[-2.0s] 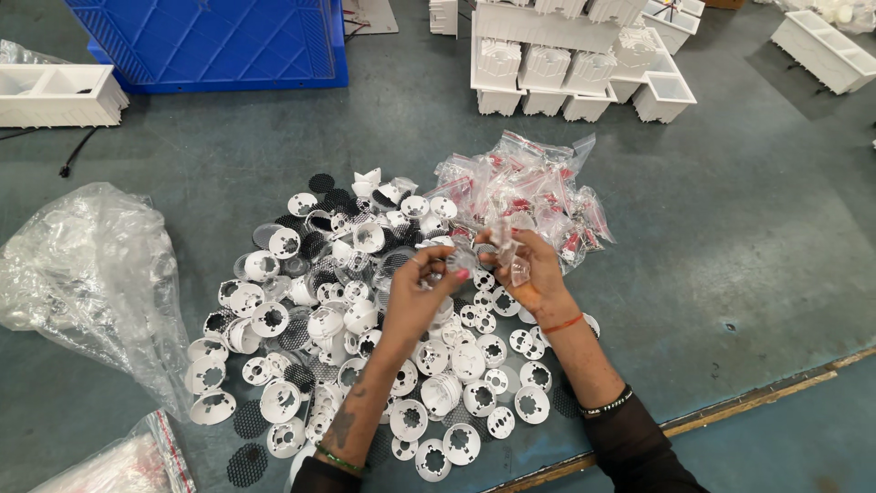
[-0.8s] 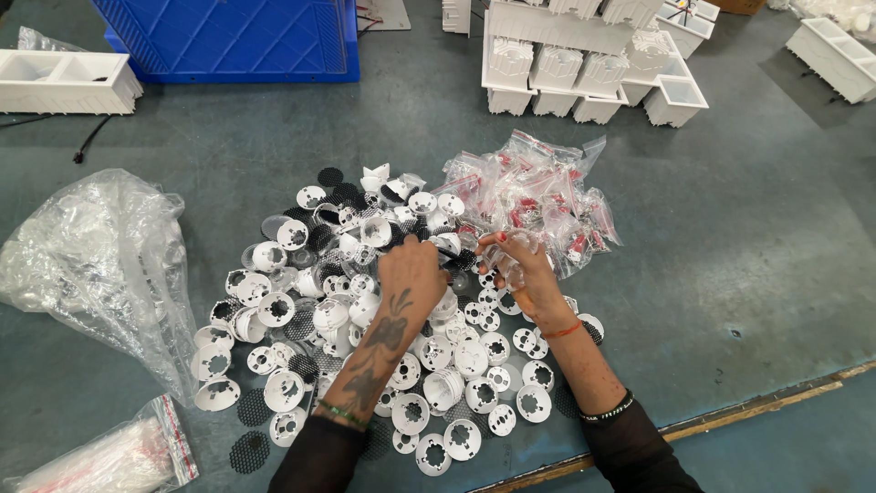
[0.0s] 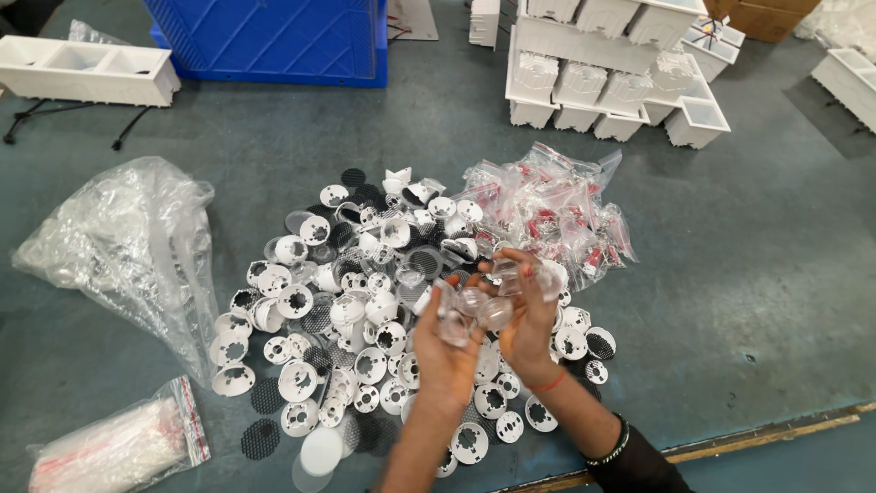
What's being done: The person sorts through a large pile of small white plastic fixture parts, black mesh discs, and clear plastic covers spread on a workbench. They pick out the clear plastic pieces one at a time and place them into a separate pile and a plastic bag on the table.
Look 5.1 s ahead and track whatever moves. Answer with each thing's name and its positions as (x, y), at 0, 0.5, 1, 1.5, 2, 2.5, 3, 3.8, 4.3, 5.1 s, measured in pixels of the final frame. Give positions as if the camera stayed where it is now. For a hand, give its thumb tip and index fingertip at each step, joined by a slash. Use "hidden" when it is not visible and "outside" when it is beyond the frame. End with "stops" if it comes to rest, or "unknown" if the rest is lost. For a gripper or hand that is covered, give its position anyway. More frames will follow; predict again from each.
bunch of clear plastic lenses: (486, 301) (456, 321) (460, 316) (286, 309) (208, 290) (116, 315) (177, 292) (305, 243) (201, 203) hidden
large clear plastic bag of lenses: (126, 246) (126, 246) (126, 246) (126, 246) (126, 246) (126, 246) (126, 246) (155, 233) (145, 224) (174, 246)
left hand: (432, 291)/(457, 284) (416, 301)/(443, 275) (416, 304)/(440, 271) (248, 309)/(256, 270) (172, 283)/(169, 250) (67, 304)/(69, 273) (146, 266)/(151, 240) (271, 214)/(287, 202) (132, 198)/(171, 179) (276, 315)/(289, 292)
right hand: (523, 271)/(503, 255) (434, 337)/(429, 287) (500, 320)/(496, 263) (511, 278)/(496, 256) (478, 288)/(476, 268) (471, 293)/(469, 275) (469, 293)/(466, 278) (258, 206)/(238, 201) (267, 160)/(245, 158) (496, 247)/(484, 238)

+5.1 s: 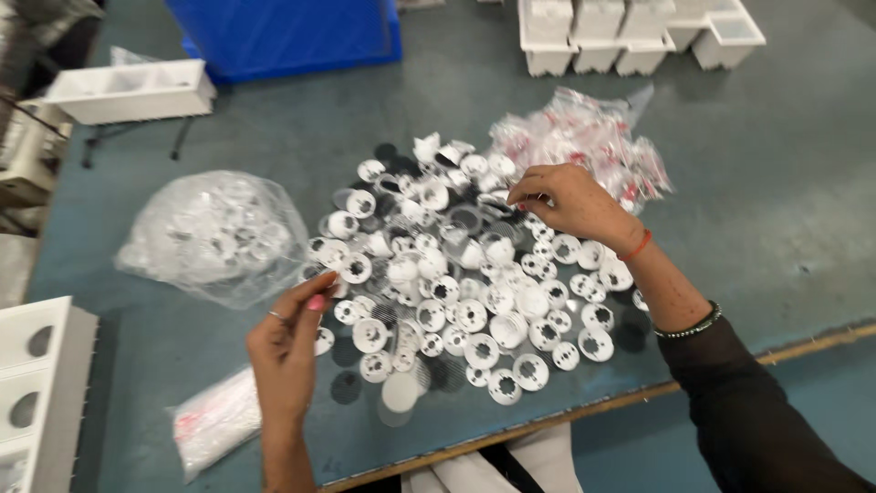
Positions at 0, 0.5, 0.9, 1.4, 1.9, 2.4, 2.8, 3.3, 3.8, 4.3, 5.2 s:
small handful of clear plastic lenses: hidden hidden (440, 244) (423, 245) (393, 270) (461, 246) (483, 263) (449, 267) (407, 273) (404, 304) hidden
small handful of clear plastic lenses: hidden hidden hidden hidden hidden (529, 226) (545, 228) (543, 248) (533, 268) (528, 267) (518, 265)
left hand: (322, 298)/(331, 276) (438, 281)/(438, 254) (444, 265)/(443, 242) (423, 242)/(420, 234) (390, 245)/(405, 247) (467, 267)/(475, 261) (487, 277)/(477, 260) (485, 270)/(476, 261) (395, 244)/(416, 236) (435, 292)/(431, 285) (427, 320)/(435, 298)
right hand: (521, 207)/(507, 200) (511, 261)/(493, 247) (526, 259)/(516, 245) (499, 243)/(471, 229) (506, 242)/(484, 229) (537, 225)/(515, 213) (556, 207)/(544, 213) (537, 257)/(529, 251) (514, 280)/(513, 261) (514, 274)/(490, 251) (509, 242)/(499, 245)

